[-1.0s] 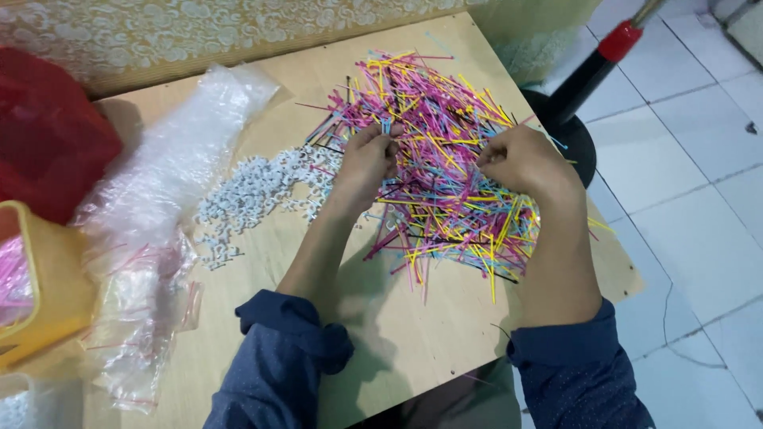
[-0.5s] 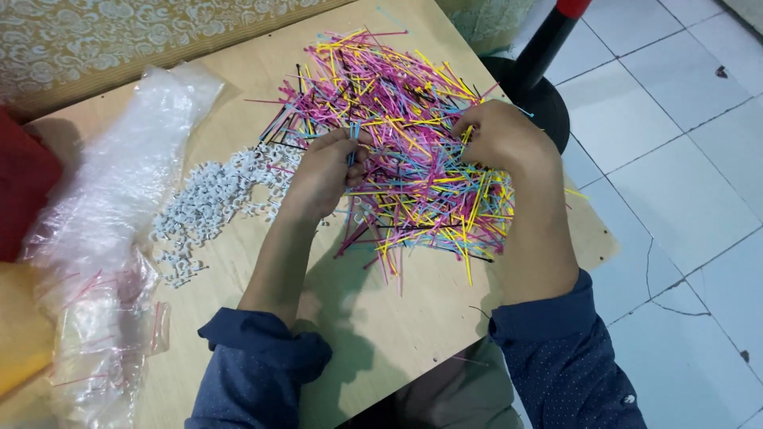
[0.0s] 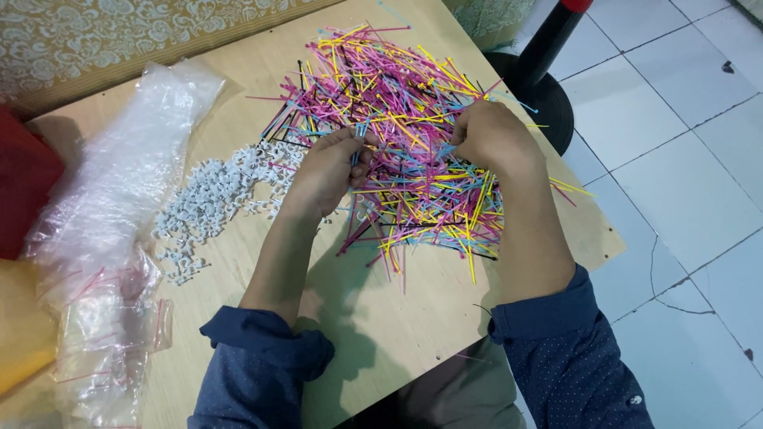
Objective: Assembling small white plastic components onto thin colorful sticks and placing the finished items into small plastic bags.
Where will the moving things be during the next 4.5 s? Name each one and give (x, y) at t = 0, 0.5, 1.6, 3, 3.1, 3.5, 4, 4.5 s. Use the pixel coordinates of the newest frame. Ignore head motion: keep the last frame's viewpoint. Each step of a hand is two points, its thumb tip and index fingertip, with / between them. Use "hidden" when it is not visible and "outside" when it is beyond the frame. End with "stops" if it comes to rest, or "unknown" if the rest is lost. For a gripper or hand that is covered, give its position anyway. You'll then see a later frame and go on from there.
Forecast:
bunch of light blue sticks: (358, 143) (356, 129) (366, 144) (362, 137) (364, 138) (365, 138) (379, 120) (377, 116)
few light blue sticks: (448, 150) (425, 126) (397, 104) (388, 103) (385, 105) (382, 107) (390, 109) (389, 106)
left hand: (360, 141)/(376, 140) (361, 135)/(376, 137) (392, 155)/(393, 150) (377, 139)/(380, 154) (374, 139)/(376, 152) (370, 138)/(375, 155) (363, 136)/(374, 152) (353, 130)/(371, 150)
right hand: (457, 155)/(450, 147) (435, 137)/(430, 129) (396, 104)/(403, 105) (382, 112)/(387, 119) (381, 111)/(384, 119) (376, 112)/(382, 121) (396, 85)/(397, 95) (400, 82)/(400, 90)

